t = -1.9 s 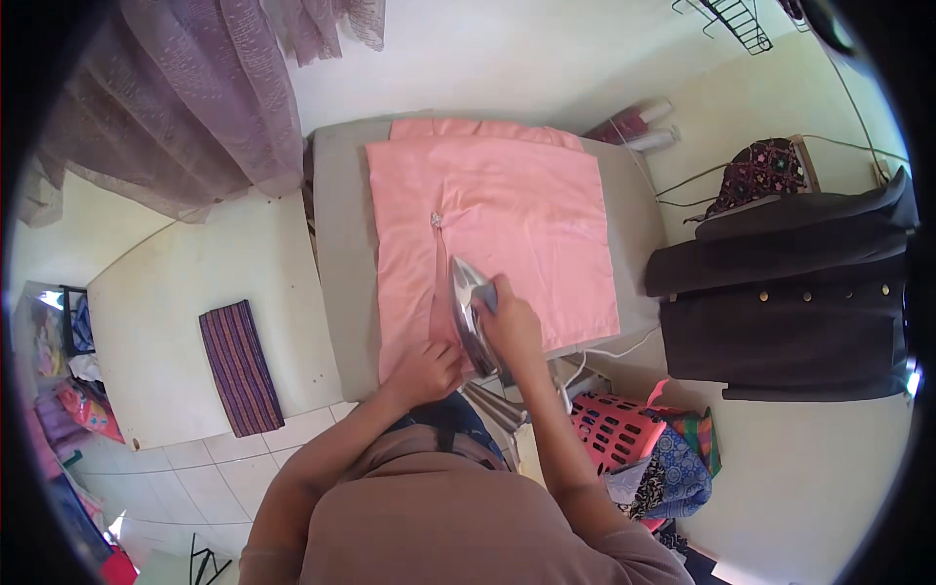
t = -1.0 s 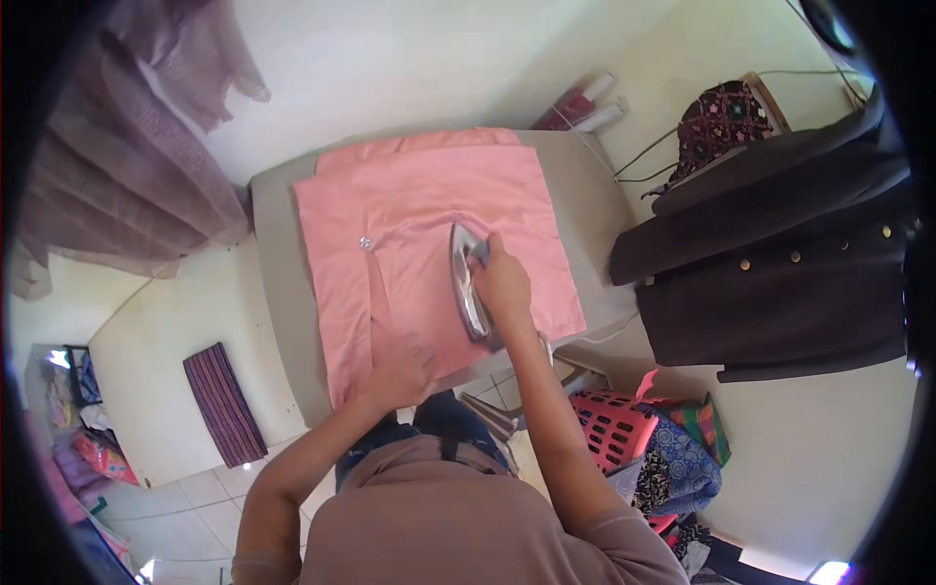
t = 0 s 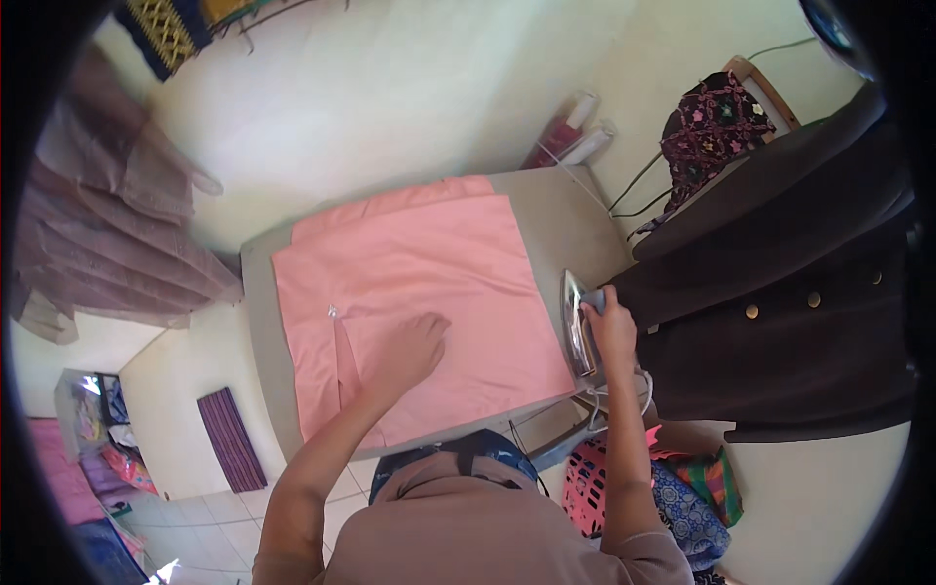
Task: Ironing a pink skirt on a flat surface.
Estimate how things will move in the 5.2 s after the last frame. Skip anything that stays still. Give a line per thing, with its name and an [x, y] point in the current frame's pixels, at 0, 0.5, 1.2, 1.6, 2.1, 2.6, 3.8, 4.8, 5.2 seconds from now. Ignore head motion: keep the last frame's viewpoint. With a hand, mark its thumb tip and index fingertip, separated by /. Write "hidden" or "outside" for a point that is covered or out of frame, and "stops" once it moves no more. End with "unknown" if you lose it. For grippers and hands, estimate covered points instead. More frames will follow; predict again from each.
silver and blue-gray clothes iron: [582, 326] [602, 323] [600, 313] [610, 322] [413, 280] [420, 277] [465, 258] [513, 251] [510, 294]
left hand: [442, 347]/[446, 323] [476, 211]/[476, 198] [498, 277]/[501, 240] [432, 270]/[419, 236] [381, 274]/[366, 247] [396, 289]/[354, 243] [435, 278]/[423, 242] unknown
right hand: [586, 307]/[605, 298] [544, 355]/[558, 346] [613, 288]/[634, 278] [608, 301]/[625, 299] [402, 250]/[425, 239] [407, 247]/[429, 239] [462, 229]/[482, 221] [513, 219]/[530, 219] [512, 267]/[530, 262]

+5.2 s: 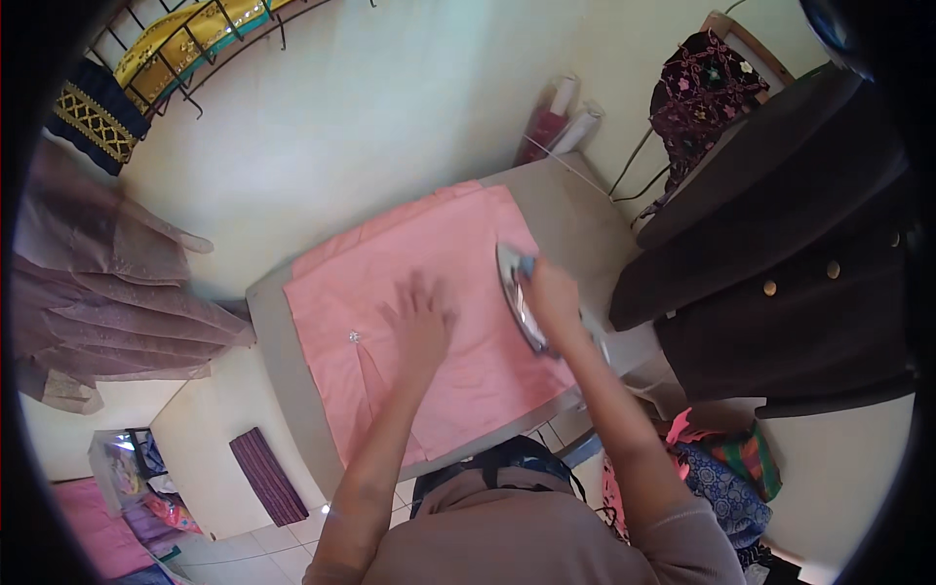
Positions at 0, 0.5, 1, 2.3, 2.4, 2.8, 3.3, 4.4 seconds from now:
silver and blue-gray clothes iron: [522, 300] [544, 348] [545, 363] [441, 408] [429, 384] [445, 417] [459, 414] [372, 415]
left hand: [455, 312]/[441, 280] [511, 379]/[513, 347] [498, 404]/[495, 369] [440, 482]/[442, 444] [439, 482]/[442, 446] [397, 466]/[392, 449] [406, 467]/[399, 459] [377, 463]/[368, 463]
right hand: [520, 273]/[538, 264] [542, 327]/[564, 319] [544, 343]/[565, 338] [433, 393]/[456, 383] [420, 368]/[444, 356] [434, 401]/[461, 394] [453, 395]/[475, 386] [366, 397]/[384, 375]

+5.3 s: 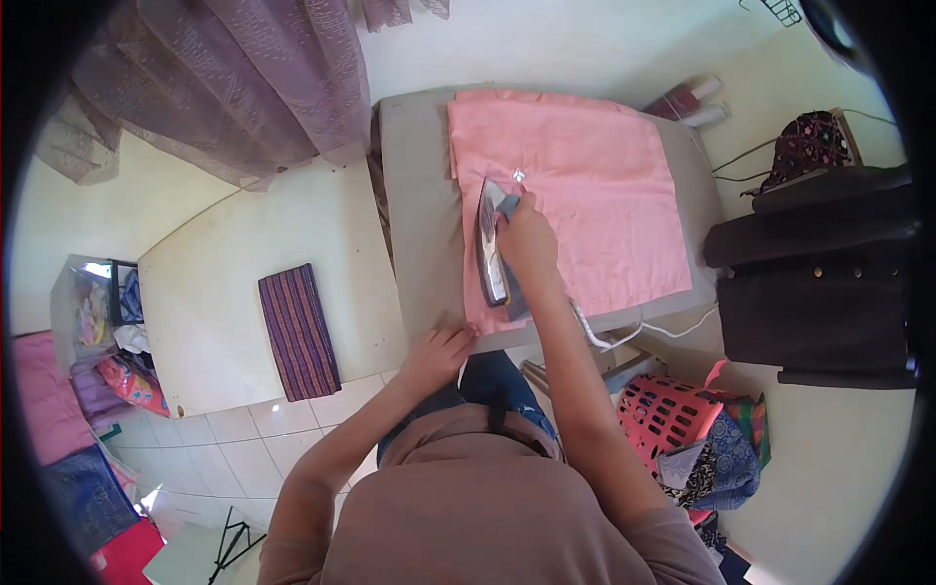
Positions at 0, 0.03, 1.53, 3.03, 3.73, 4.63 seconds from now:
silver and blue-gray clothes iron: [496, 247] [494, 255] [493, 290] [464, 159] [455, 165] [541, 156]
left hand: [458, 358]/[472, 338] [457, 359]/[471, 339] [460, 327]/[459, 311] [491, 285]/[475, 243] [486, 288]/[471, 245] [520, 230]/[516, 198]
right hand: [499, 214]/[522, 211] [496, 226]/[519, 221] [492, 267]/[513, 263] [459, 127]/[474, 118] [451, 134]/[469, 130] [537, 131]/[555, 124]

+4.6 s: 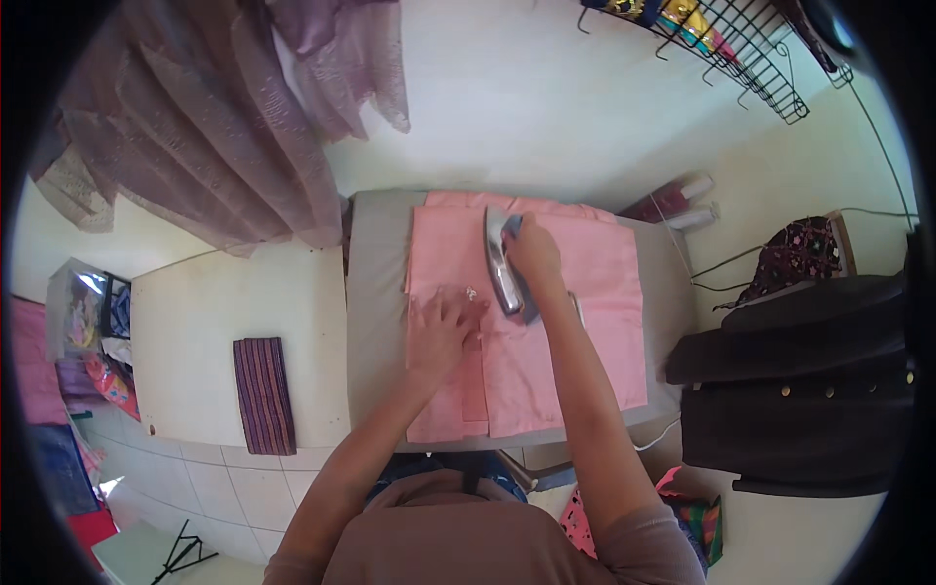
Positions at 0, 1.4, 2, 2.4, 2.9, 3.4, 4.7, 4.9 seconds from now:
silver and blue-gray clothes iron: [507, 265] [572, 322] [585, 282] [608, 270] [609, 360] [611, 346] [587, 369] [563, 379]
left hand: [476, 338]/[477, 307] [502, 304]/[499, 268] [497, 300]/[498, 265] unknown
right hand: [506, 239]/[527, 231] [575, 300]/[594, 297] [590, 261]/[606, 259] [616, 247]/[629, 247] [613, 342]/[630, 340] [616, 328]/[635, 327] [592, 353]/[612, 351] [565, 373]/[586, 372]

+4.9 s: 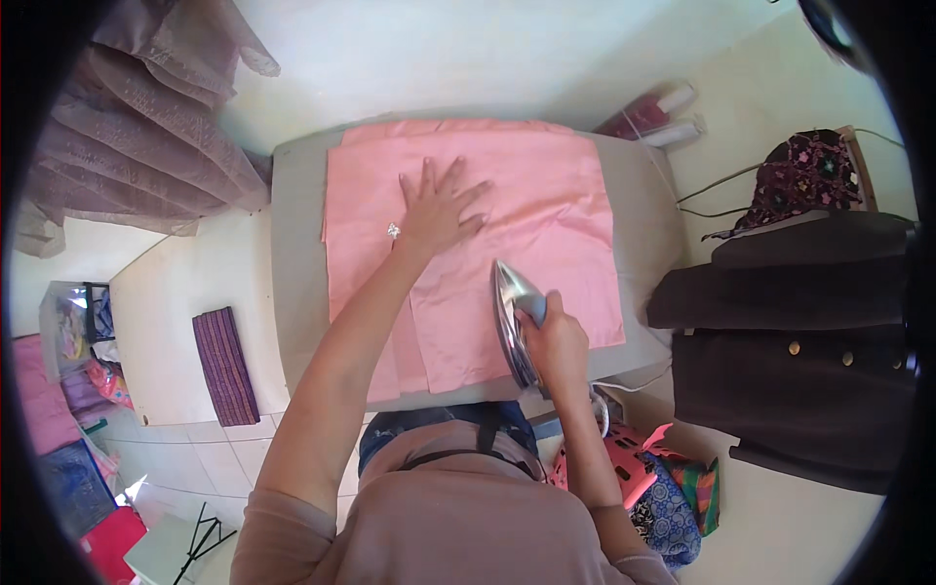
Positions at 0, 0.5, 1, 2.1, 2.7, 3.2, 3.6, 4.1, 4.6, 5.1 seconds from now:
silver and blue-gray clothes iron: [519, 322] [488, 331] [470, 333] [539, 288] [575, 308] [633, 280] [641, 263] [645, 263] [651, 268] [651, 268]
pink satin skirt: [471, 249] [471, 249] [471, 249] [471, 249] [471, 249] [471, 249] [478, 243] [479, 249] [468, 247] [467, 228]
left hand: [483, 221]/[485, 183] [472, 189]/[472, 152] [416, 288]/[406, 259] [461, 355]/[471, 322] [506, 350]/[520, 314] [490, 308]/[496, 269] [404, 173]/[401, 135] [439, 303]/[444, 293] [406, 289]/[409, 269] [355, 123]/[370, 121]
right hand: [520, 315]/[547, 313] [490, 319]/[508, 301] [465, 323]/[478, 302] [542, 272]/[563, 260] [582, 283]/[604, 276] [643, 258]/[666, 254] [648, 239]/[671, 236] [659, 233]/[678, 226] [555, 168]/[576, 165] [566, 114]/[556, 103]

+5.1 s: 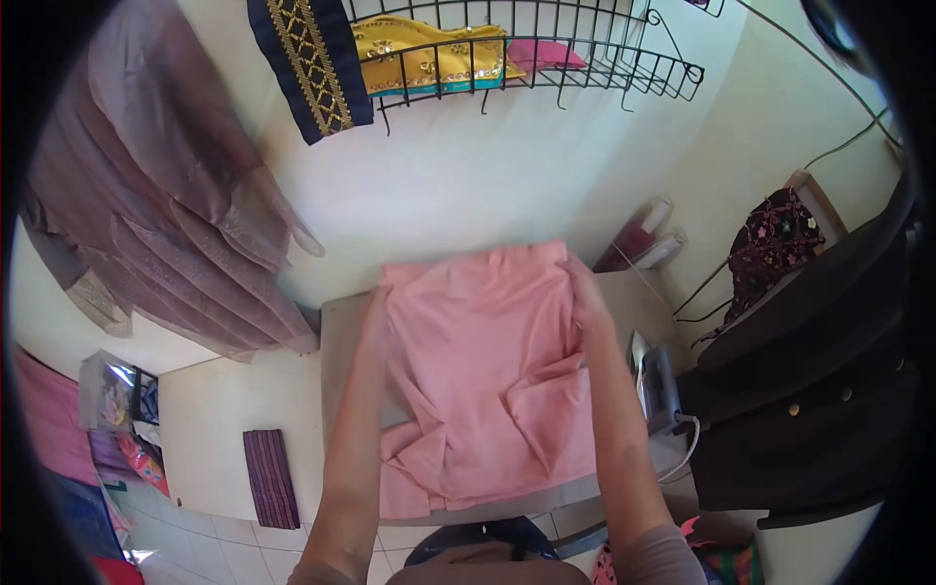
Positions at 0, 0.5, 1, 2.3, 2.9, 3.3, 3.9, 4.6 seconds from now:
pink satin skirt: [486, 377] [492, 439] [489, 489] outside outside outside [493, 417] [478, 404]
left hand: [387, 289]/[399, 286] [427, 438]/[420, 415] [431, 459]/[425, 448] outside/[492, 580] [438, 531]/[415, 518] outside [349, 362]/[342, 345] [543, 457]/[534, 413]
right hand: [559, 266]/[552, 255] [555, 411]/[557, 396] [538, 458]/[541, 460] outside [701, 557]/[716, 554] [725, 539]/[727, 533] [583, 297]/[597, 301] [586, 421]/[594, 429]

